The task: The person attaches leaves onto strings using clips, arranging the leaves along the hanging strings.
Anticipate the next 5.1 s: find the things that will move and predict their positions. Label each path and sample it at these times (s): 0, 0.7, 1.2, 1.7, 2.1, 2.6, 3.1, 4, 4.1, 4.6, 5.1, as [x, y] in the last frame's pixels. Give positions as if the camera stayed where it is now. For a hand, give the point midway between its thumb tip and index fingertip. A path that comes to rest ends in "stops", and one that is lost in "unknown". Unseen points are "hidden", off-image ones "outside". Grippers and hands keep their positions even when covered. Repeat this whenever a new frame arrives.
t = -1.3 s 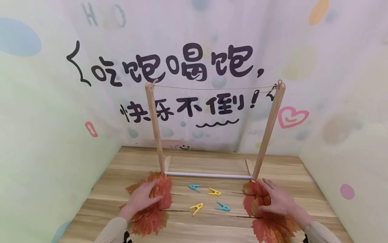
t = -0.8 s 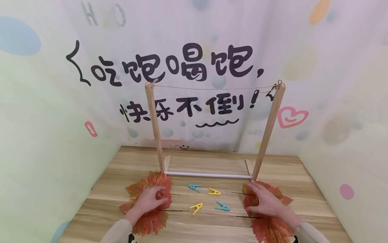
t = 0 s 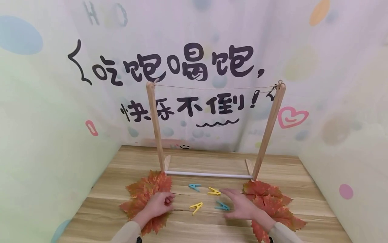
large red-orange leaf: [147, 216] [147, 216] [147, 213] [150, 216] [153, 217] [152, 210] [154, 206] [163, 190] [164, 188] [167, 183] [172, 169]
yellow clothespin: [196, 207] [196, 207] [196, 207] [196, 207] [196, 207] [196, 207] [194, 210] [203, 208] [204, 206] [209, 202] [211, 190]
left hand: [174, 202] [176, 208] [175, 209] [177, 204] [177, 198] [174, 189] [174, 185] [174, 169] [174, 167] [176, 161] [177, 149]
right hand: [220, 202] [207, 204] [201, 206] [198, 206] [195, 206] [192, 208] [190, 211] [197, 208] [198, 207] [202, 202] [207, 190]

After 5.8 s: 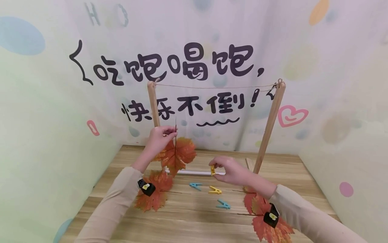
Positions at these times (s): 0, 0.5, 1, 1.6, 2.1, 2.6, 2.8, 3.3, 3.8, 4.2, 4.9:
large red-orange leaf: [176, 153] [177, 144] [177, 135] [179, 127] [179, 127] [178, 126] stops
yellow clothespin: [213, 170] [211, 158] [208, 148] [204, 135] [199, 121] [191, 93] [191, 88] [184, 82] [181, 81] stops
left hand: [177, 132] [178, 120] [176, 108] [176, 100] stops
right hand: [211, 171] [210, 159] [208, 148] [202, 136] [199, 120] [193, 92] [191, 86] [188, 81] [184, 80] stops

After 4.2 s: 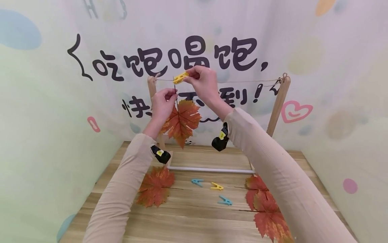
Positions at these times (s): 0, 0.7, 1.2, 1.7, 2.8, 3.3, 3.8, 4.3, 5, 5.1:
left hand: [177, 92] [176, 94] [175, 95] [176, 95] [173, 99] [173, 109] [174, 133] [177, 152] [178, 168] [179, 169]
right hand: [184, 76] [183, 75] [182, 75] [181, 75] [201, 90] [217, 118] [230, 145] [232, 161] [227, 179] [227, 181]

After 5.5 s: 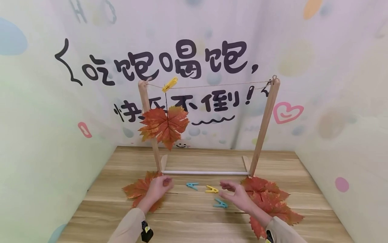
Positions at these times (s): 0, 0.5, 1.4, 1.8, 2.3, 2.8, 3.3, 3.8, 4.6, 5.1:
small red-orange leaf: [145, 190] [145, 190] [147, 199] [153, 191] [171, 186] [176, 185] [180, 173] [178, 167] [185, 156] [187, 153]
blue clothespin: [221, 203] [221, 203] [221, 203] [219, 202] [219, 203] [219, 203] [220, 205] [219, 201] [217, 182] [224, 161]
left hand: [173, 182] [173, 193] [170, 183] [169, 172] [175, 170] [177, 169] [179, 160] [179, 148] [185, 135] [189, 130]
right hand: [219, 187] [216, 192] [212, 195] [213, 199] [212, 203] [213, 203] [213, 206] [214, 201] [214, 181] [221, 159]

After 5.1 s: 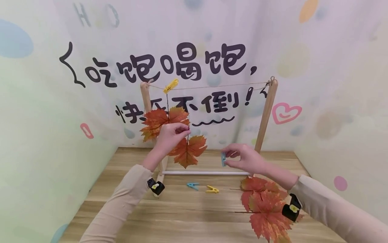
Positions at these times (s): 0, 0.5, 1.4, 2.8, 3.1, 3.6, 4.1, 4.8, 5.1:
small red-orange leaf: [188, 149] [194, 139] [192, 130] stops
blue clothespin: [224, 159] [220, 138] [211, 120] [201, 84] [198, 83] [197, 83] stops
left hand: [189, 131] [193, 118] [191, 103] stops
right hand: [221, 158] [221, 137] [213, 117] [205, 81] [203, 79] [201, 79] [199, 81] [203, 78] [209, 81]

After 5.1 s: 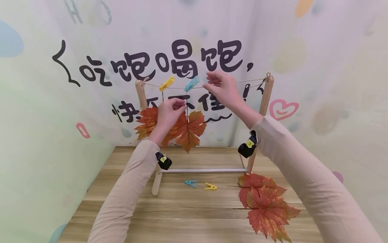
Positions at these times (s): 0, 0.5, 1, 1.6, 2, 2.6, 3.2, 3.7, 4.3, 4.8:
left hand: [185, 104] [180, 107] [180, 116] [181, 129] [178, 135] [178, 148] [184, 162] [185, 174] [186, 181] [189, 184]
right hand: [204, 80] [219, 96] [223, 113] [226, 137] [228, 157] [229, 179] [231, 193] [232, 203] [234, 210] [233, 211]

